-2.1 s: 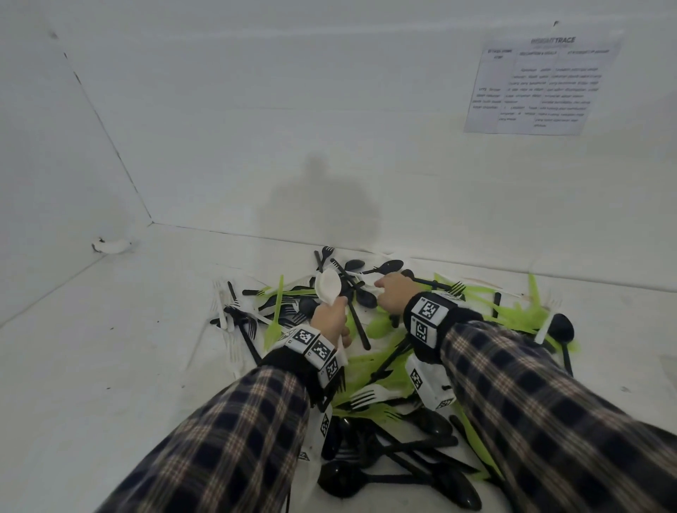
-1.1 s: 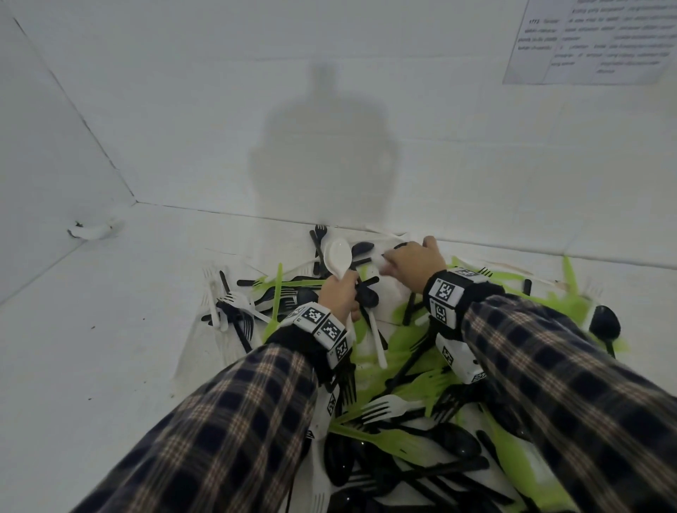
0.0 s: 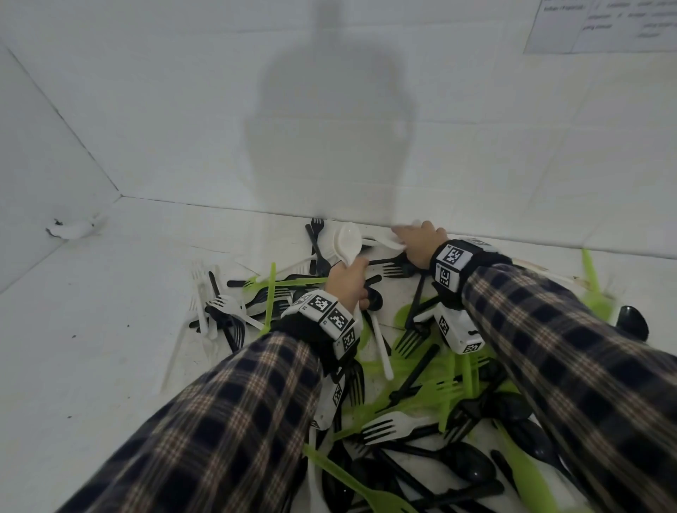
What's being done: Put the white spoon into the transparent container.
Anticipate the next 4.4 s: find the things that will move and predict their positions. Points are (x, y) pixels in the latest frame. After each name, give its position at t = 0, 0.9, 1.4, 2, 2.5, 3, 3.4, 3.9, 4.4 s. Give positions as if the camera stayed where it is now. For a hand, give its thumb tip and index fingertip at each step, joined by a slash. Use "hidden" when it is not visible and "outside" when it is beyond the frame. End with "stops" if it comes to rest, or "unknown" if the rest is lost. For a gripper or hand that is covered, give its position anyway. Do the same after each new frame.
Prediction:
bunch of white plastic spoons: (348, 251) (327, 247) (353, 273) (377, 293) (420, 320) (409, 338) (400, 324) (390, 323) (384, 317)
white plastic spoon: (387, 242) (406, 232) (397, 262) (406, 284) (442, 296) (447, 342) (443, 343) (421, 326) hidden
left hand: (364, 263)/(360, 269) (343, 255)/(344, 266) (363, 275)/(374, 300) (395, 297)/(412, 315) (442, 315)/(454, 359) (415, 338)/(444, 364) (414, 330)/(437, 328) (416, 330)/(431, 329) (404, 331)/(421, 335)
right hand: (415, 244)/(393, 226) (423, 240)/(406, 239) (404, 280)/(412, 261) (415, 314)/(409, 289) (443, 314)/(445, 297) (450, 368)/(444, 341) (438, 360)/(431, 355) (411, 350)/(406, 347) (408, 351)/(393, 351)

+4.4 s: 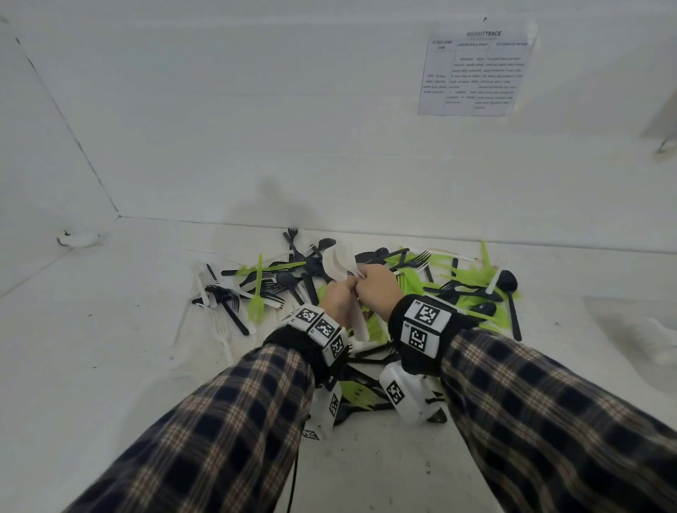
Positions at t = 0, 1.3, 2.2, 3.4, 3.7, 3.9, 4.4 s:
bunch of white plastic spoons: (343, 271) (292, 279) (206, 275) (250, 277) (257, 277) (271, 276) (304, 278)
left hand: (357, 282)/(369, 284) (307, 287)/(313, 291) (224, 280)/(224, 280) (263, 288)/(264, 287) (272, 289)/(271, 286) (282, 290)/(279, 285) (318, 294)/(316, 289)
right hand: (358, 287)/(350, 292) (301, 275)/(296, 283) (278, 297)/(258, 281) (305, 324)/(316, 294) (315, 344)/(304, 315) (358, 348)/(325, 315) (407, 335)/(399, 321)

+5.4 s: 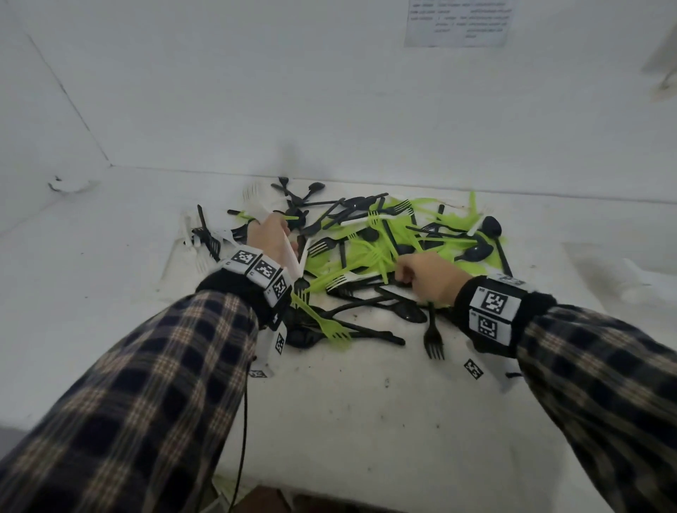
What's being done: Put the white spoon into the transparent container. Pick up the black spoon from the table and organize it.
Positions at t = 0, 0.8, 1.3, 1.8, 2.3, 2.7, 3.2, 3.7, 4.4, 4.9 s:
bunch of white plastic spoons: (267, 216) (315, 222) (381, 224) (438, 234) (507, 251) (605, 220) outside hidden hidden hidden
left hand: (283, 230)/(280, 228) (335, 242)/(331, 239) (394, 233)/(395, 243) (440, 246)/(446, 242) (508, 230)/(519, 237) (601, 221)/(591, 228) outside/(602, 244) (674, 323)/(603, 242) (667, 322)/(600, 243) (667, 324)/(598, 243)
right hand: (415, 278)/(397, 279) (430, 304)/(417, 300) (415, 289)/(392, 268) (456, 230)/(448, 248) (506, 238)/(494, 244) (611, 229)/(607, 232) outside outside (669, 306)/(638, 264) (657, 304)/(636, 272)

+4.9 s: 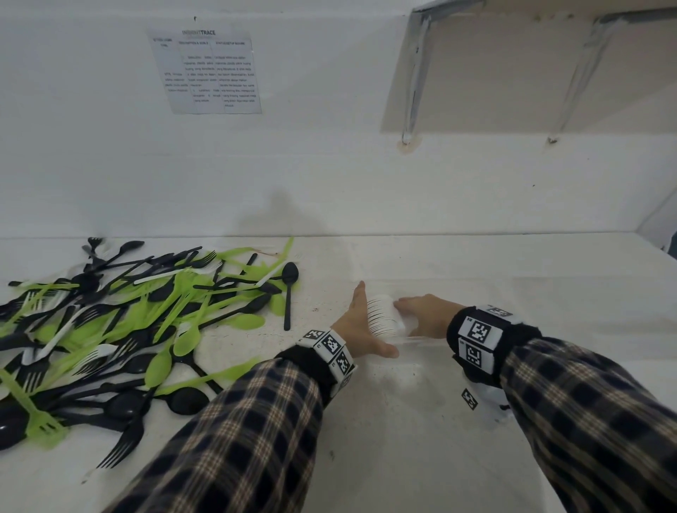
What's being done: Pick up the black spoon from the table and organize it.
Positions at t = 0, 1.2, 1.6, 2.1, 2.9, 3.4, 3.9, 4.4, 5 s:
bunch of black plastic spoons: hidden hidden hidden hidden (164, 254) (180, 263) (173, 256) (229, 257) (237, 260)
bunch of black plastic spoons: (290, 278) (290, 278) (290, 278) (289, 275) (295, 247) (263, 254) (231, 269) (279, 248) (271, 247)
left hand: (397, 356)/(356, 283) (359, 319)/(327, 273) (240, 306)/(238, 301) (226, 308)/(233, 312) (158, 267)/(155, 283) (172, 280)/(172, 290) (168, 270)/(161, 282) (217, 273)/(218, 280) (226, 277)/(225, 280)
right hand: (399, 336)/(393, 305) (378, 286)/(371, 272) (304, 282)/(298, 278) (274, 305)/(278, 304) (286, 263)/(299, 269) (257, 267)/(262, 274) (226, 277)/(238, 290) (267, 265)/(279, 264) (263, 260)/(266, 266)

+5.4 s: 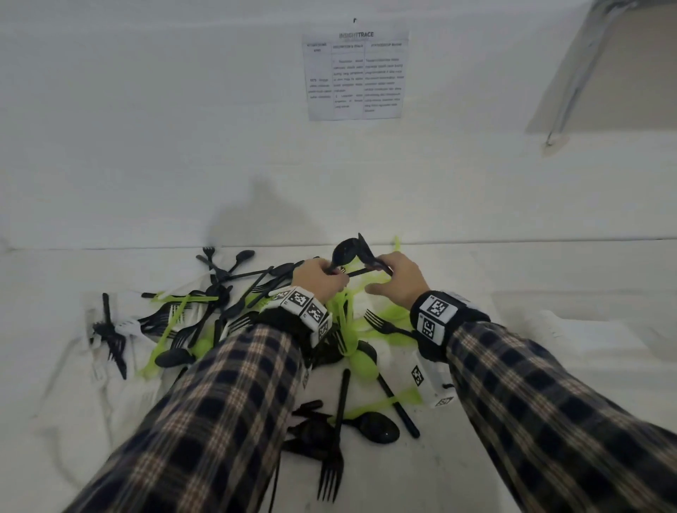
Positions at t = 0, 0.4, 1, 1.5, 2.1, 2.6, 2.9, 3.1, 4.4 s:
bunch of black plastic spoons: (344, 254) (309, 260) (368, 302) (375, 341) (339, 313) (267, 293) (177, 310) (139, 324) (211, 339)
bunch of black plastic spoons: (368, 255) (347, 274) (386, 276) (378, 307) (372, 303) (349, 299) (281, 319) (237, 346) (267, 356)
left hand: (342, 274)/(340, 282) (294, 268)/(325, 279) (369, 321)/(362, 339) (370, 361)/(367, 360) (359, 339)/(358, 359) (282, 308)/(294, 312) (207, 323)/(207, 353) (155, 344)/(160, 367) (222, 362)/(214, 381)
right hand: (364, 288)/(368, 267) (348, 297)/(352, 295) (381, 304)/(384, 312) (378, 334)/(379, 338) (376, 326)/(373, 336) (349, 318)/(348, 329) (283, 341)/(288, 348) (248, 365)/(255, 383) (277, 380)/(286, 384)

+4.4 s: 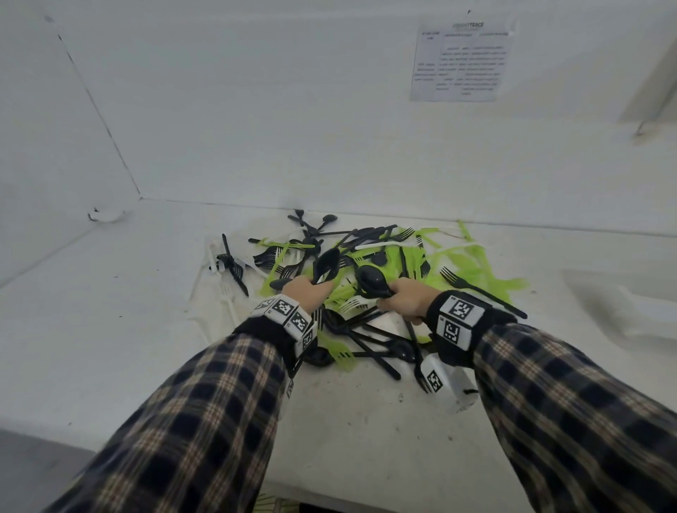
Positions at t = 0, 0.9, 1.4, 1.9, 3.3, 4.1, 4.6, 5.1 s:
bunch of black plastic spoons: (326, 267) (354, 282) (286, 282) (286, 269) (321, 271) (379, 316) (361, 310) (333, 274)
bunch of black plastic spoons: (372, 282) (410, 284) (354, 319) (345, 319) (376, 275) (421, 287) (383, 303) (363, 277)
left hand: (334, 284)/(324, 300) (360, 295)/(346, 306) (297, 301)/(294, 314) (293, 288)/(293, 300) (329, 306)/(313, 309) (363, 319)/(365, 308) (357, 324)/(358, 307) (339, 293)/(340, 291)
right hand: (377, 303)/(385, 308) (406, 304)/(406, 313) (369, 337)/(372, 335) (360, 333)/(359, 324) (370, 296)/(380, 298) (405, 303)/(408, 320) (367, 317)/(366, 326) (343, 303)/(346, 304)

